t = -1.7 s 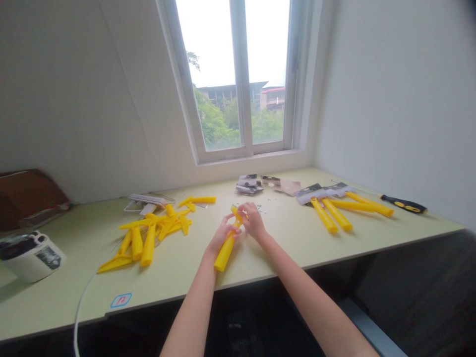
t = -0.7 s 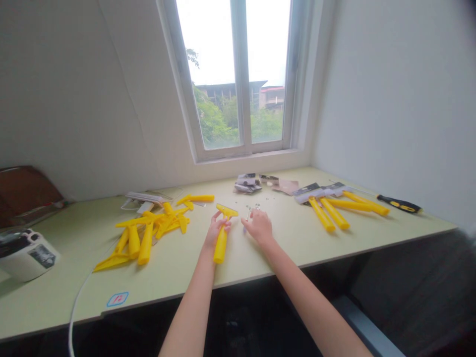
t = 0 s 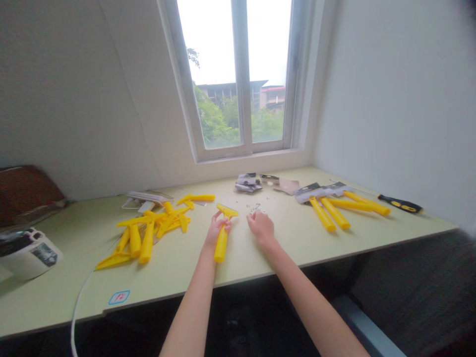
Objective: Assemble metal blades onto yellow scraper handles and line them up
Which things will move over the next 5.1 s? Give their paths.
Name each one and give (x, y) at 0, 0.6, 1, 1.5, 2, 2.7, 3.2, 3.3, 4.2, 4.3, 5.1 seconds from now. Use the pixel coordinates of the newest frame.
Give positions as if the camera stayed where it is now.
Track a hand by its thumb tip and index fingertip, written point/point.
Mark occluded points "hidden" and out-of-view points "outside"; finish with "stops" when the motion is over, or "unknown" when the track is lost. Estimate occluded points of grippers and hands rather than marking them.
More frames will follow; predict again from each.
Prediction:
small thin screwdriver: (251, 212) (252, 210) (246, 204) (244, 206) stops
right hand: (251, 215)/(252, 220) (256, 208)/(252, 214) (252, 203)/(252, 203) (249, 204)/(249, 205) (249, 204)/(250, 205) (252, 204)/(253, 203) (255, 203)/(255, 208) (257, 203)/(253, 204) (253, 205)/(254, 209) (254, 205)/(253, 208) (254, 206)/(252, 205)

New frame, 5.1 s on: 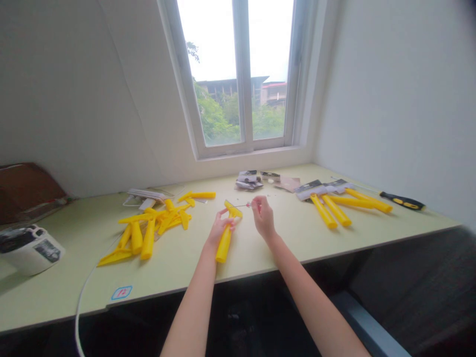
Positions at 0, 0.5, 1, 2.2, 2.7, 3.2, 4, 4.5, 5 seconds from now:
small thin screwdriver: (248, 205) (248, 205) (248, 205) (247, 205) (253, 199) (239, 214) stops
left hand: (234, 219)/(228, 209) (234, 220)/(228, 209) (234, 220)/(228, 209) (234, 219)/(228, 209) (231, 217)/(224, 208) (218, 214)/(212, 206) (225, 214)/(219, 206) (226, 215)/(219, 206) (228, 214)/(223, 204)
right hand: (255, 203)/(253, 202) (254, 203)/(253, 202) (254, 204)/(253, 204) (252, 203)/(251, 203) (260, 199)/(258, 199) (243, 215)/(243, 214) (251, 206)/(249, 208) (250, 206)/(249, 209) (240, 203)/(240, 205)

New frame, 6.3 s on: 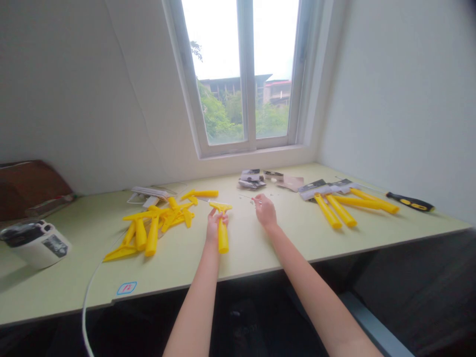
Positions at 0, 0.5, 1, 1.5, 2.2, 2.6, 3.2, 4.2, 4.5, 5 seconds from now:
small thin screwdriver: (254, 200) (246, 205) (247, 206) (249, 205) (251, 203) stops
left hand: (223, 213)/(217, 206) (226, 214)/(219, 207) (228, 214)/(219, 207) (229, 213)/(220, 207) (232, 214)/(224, 207) stops
right hand: (254, 200)/(253, 201) (256, 205)/(250, 206) (255, 206)/(250, 207) (255, 205)/(250, 207) (254, 200)/(254, 200) (261, 194)/(258, 198) (264, 194)/(258, 193) (256, 198)/(255, 196) stops

